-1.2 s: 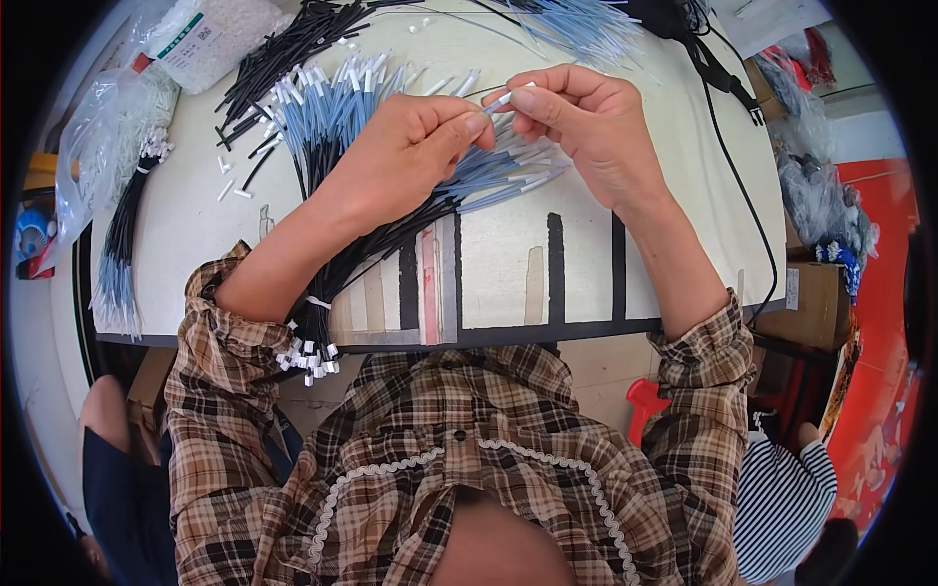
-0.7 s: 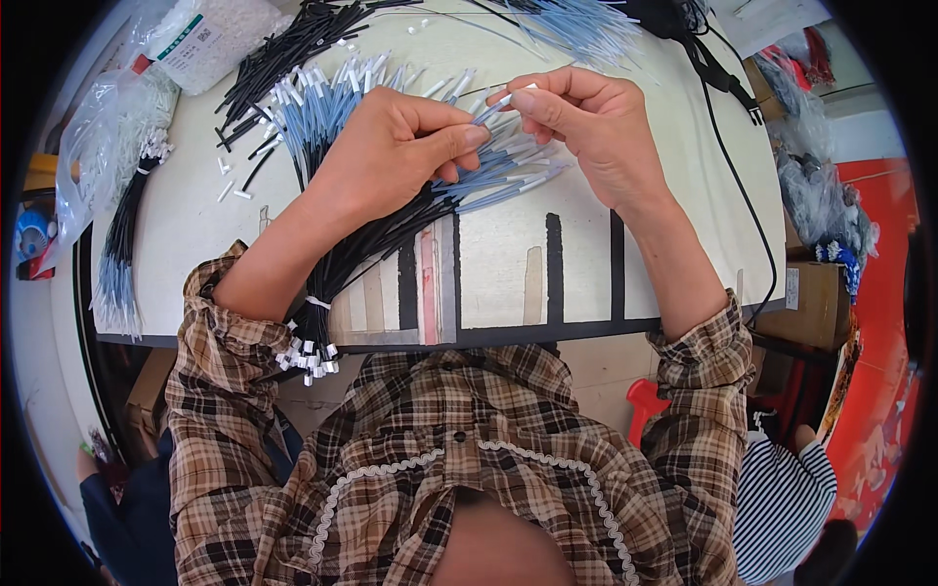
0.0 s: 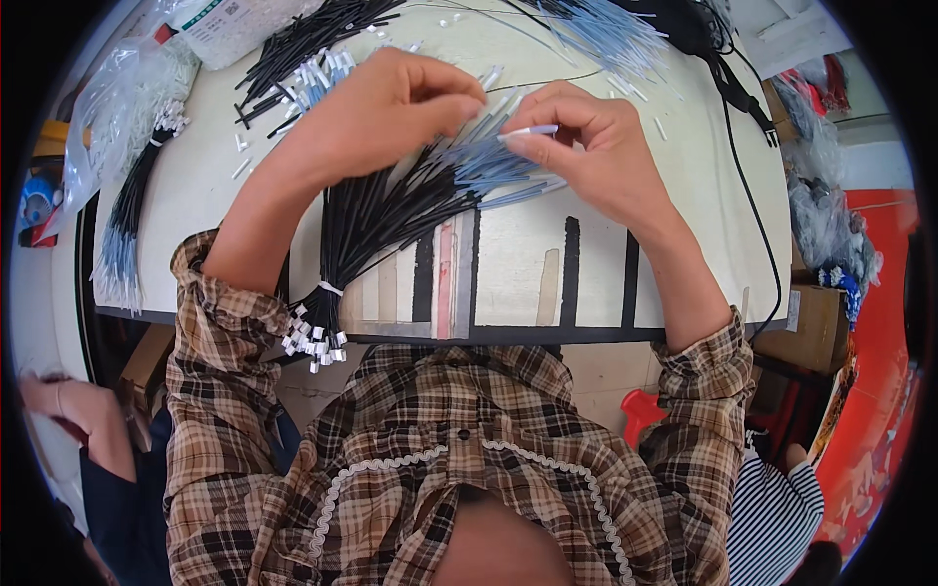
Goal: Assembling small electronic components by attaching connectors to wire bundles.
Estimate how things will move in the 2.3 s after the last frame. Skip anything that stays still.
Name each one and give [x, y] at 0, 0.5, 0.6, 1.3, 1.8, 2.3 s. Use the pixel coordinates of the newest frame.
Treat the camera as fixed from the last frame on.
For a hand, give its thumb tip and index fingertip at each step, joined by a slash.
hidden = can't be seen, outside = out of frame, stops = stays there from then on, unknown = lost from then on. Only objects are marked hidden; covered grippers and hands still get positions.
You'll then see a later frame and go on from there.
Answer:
black and blue wire bundle with white connectors: [384, 198] [388, 204] [389, 203] [397, 200] [403, 193] [416, 187]
left hand: [478, 114]/[478, 112] [456, 112]/[446, 98] [454, 112]/[442, 102] [472, 114]/[459, 116] [482, 100]/[472, 114] [493, 87]/[499, 95]
right hand: [516, 141]/[515, 135] [499, 178]/[507, 171] [493, 179]/[511, 176] [542, 89]/[538, 88] [552, 98]/[544, 107] [615, 124]/[611, 112]

